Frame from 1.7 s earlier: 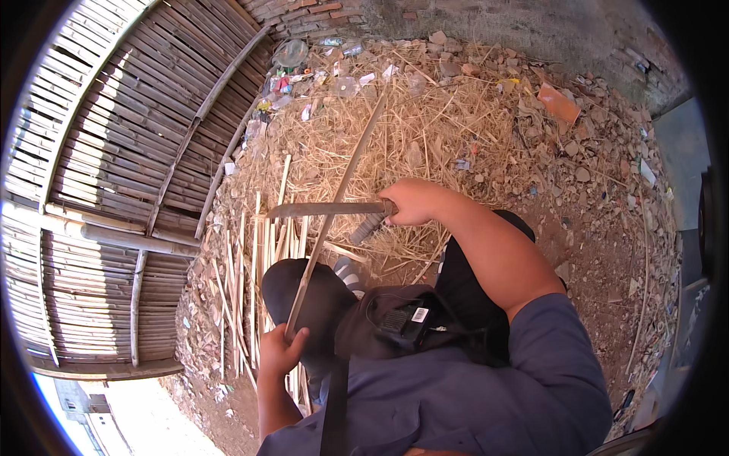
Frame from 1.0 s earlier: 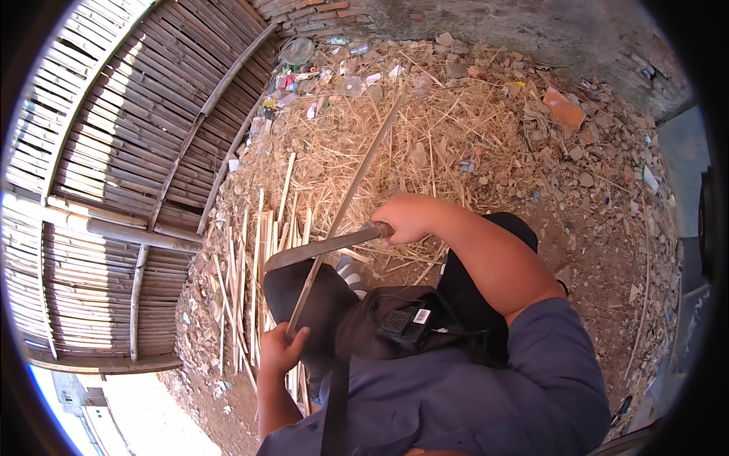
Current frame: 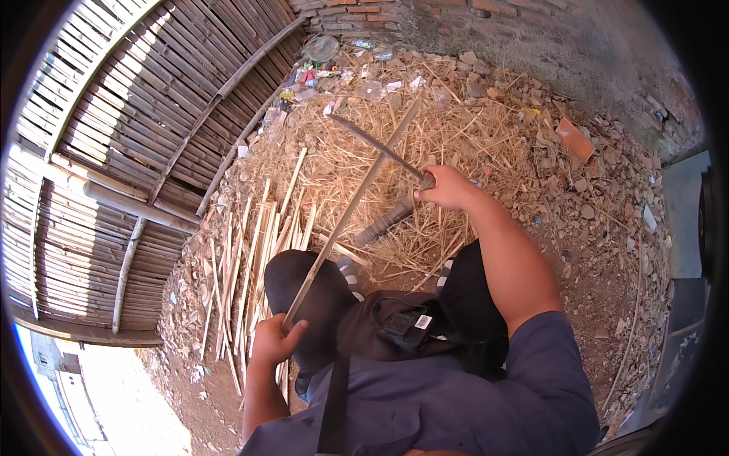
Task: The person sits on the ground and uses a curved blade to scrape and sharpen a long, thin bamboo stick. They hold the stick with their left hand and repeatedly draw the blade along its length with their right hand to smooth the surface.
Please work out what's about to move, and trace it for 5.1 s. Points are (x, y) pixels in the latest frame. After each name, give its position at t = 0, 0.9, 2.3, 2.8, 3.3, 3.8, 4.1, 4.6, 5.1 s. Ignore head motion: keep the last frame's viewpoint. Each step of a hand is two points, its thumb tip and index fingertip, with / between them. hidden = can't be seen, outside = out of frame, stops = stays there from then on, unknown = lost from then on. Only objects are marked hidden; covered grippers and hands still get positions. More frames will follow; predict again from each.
curved machete blade: (387, 150) (358, 202) (394, 143) (362, 182) (345, 224) (371, 172) (370, 167) (343, 220) (341, 233)
right hand: (417, 196)/(424, 185) (405, 226)/(409, 211) (421, 185)/(431, 173) (410, 211)/(415, 198) (399, 242)/(400, 225) (411, 211)/(417, 196) (412, 203)/(418, 189) (395, 236)/(399, 219) (395, 244)/(398, 229)

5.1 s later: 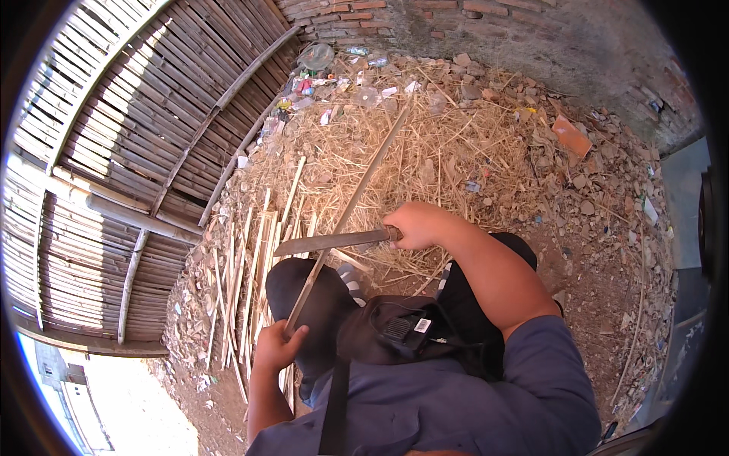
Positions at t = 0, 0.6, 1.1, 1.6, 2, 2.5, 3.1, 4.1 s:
curved machete blade: (341, 239) (343, 241) (353, 206) (371, 166) (378, 155) (359, 187) (364, 182) (345, 235)
right hand: (394, 248)/(397, 233) (399, 249)/(400, 235) (401, 231)/(405, 217) (411, 205)/(416, 188) (415, 198)/(420, 185) (408, 216)/(411, 202) (411, 210)/(414, 197) (401, 241)/(399, 224)

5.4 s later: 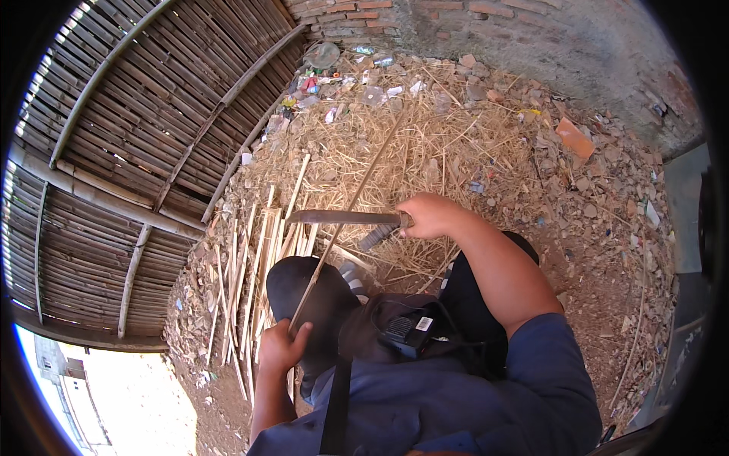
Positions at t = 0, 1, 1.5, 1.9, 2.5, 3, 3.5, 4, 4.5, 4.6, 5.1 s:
curved machete blade: (352, 218) (367, 186) (366, 189) (367, 189) (369, 199) (368, 201) (367, 199) (357, 220) stops
right hand: (404, 234)/(405, 221) (414, 215)/(416, 201) (412, 216)/(416, 203) (412, 216)/(416, 203) (421, 215)/(423, 202) (420, 219)/(422, 204) (421, 217)/(425, 204) (414, 228)/(416, 215) stops

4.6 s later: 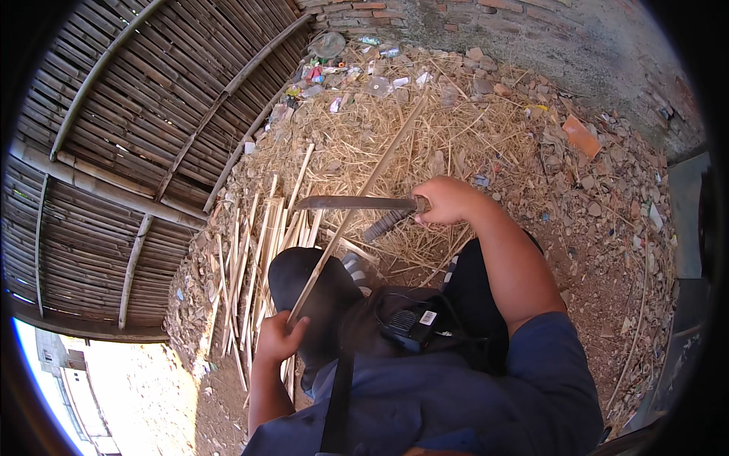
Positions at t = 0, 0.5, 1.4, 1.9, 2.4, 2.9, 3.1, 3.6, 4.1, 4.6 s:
curved machete blade: (363, 203) (364, 205) (403, 137) (406, 135) (389, 154) (368, 187) (401, 135) (397, 138) (363, 190) (355, 222)
right hand: (422, 217)/(423, 204) (421, 222)/(423, 206) (437, 185)/(444, 174) (435, 184)/(441, 173) (429, 194)/(433, 182) (421, 210)/(426, 198) (430, 183)/(436, 170) (427, 186)/(436, 177) (417, 212)/(422, 199) (411, 231)/(414, 217)

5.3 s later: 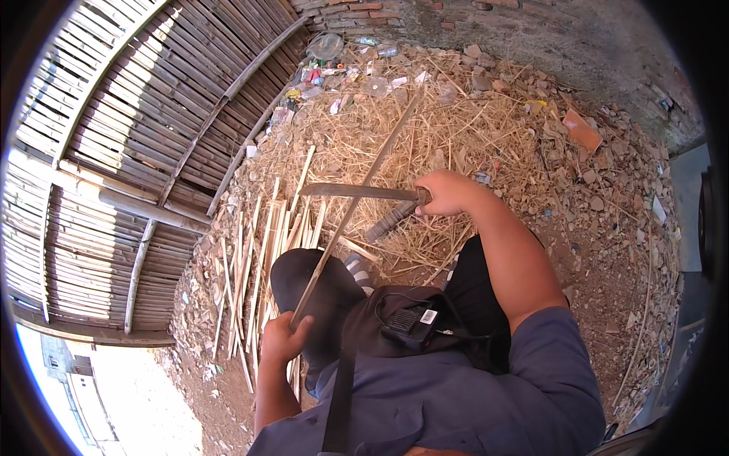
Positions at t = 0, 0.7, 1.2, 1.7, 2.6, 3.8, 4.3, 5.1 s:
curved machete blade: (367, 192) (371, 188) (365, 192) (369, 190) (369, 190) (387, 159) (379, 167) (363, 201)
right hand: (422, 211)/(425, 198) (421, 211)/(424, 197) (418, 216)/(421, 202) (420, 213)/(425, 202) (420, 215)/(425, 204) (431, 197)/(434, 183) (427, 201)/(430, 188) (420, 219)/(421, 205)

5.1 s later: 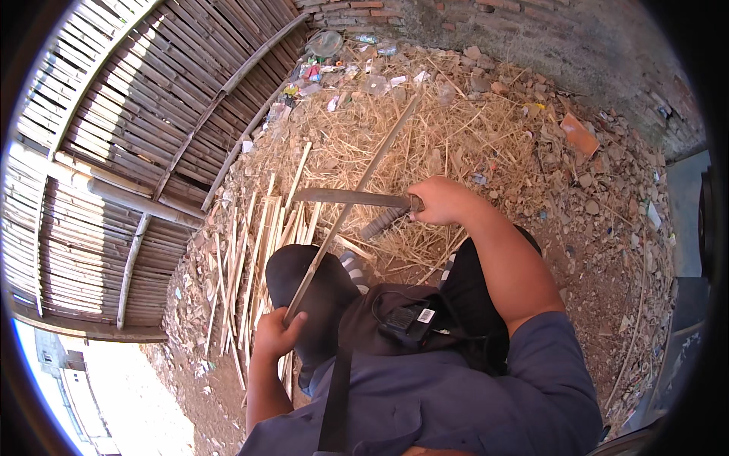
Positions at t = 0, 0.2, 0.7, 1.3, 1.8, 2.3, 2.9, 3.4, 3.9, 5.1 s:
curved machete blade: (360, 198) (373, 175) (358, 202) (384, 161) (379, 170) (377, 172) (376, 171) (376, 171) (371, 178) (357, 208)
right hand: (416, 218)/(418, 204) (421, 204)/(425, 189) (418, 218)/(420, 205) (431, 194)/(436, 182) (427, 202)/(431, 190) (423, 204)/(429, 190) (423, 204)/(430, 192) (422, 206)/(430, 193) (419, 210)/(421, 190) (413, 225)/(415, 208)

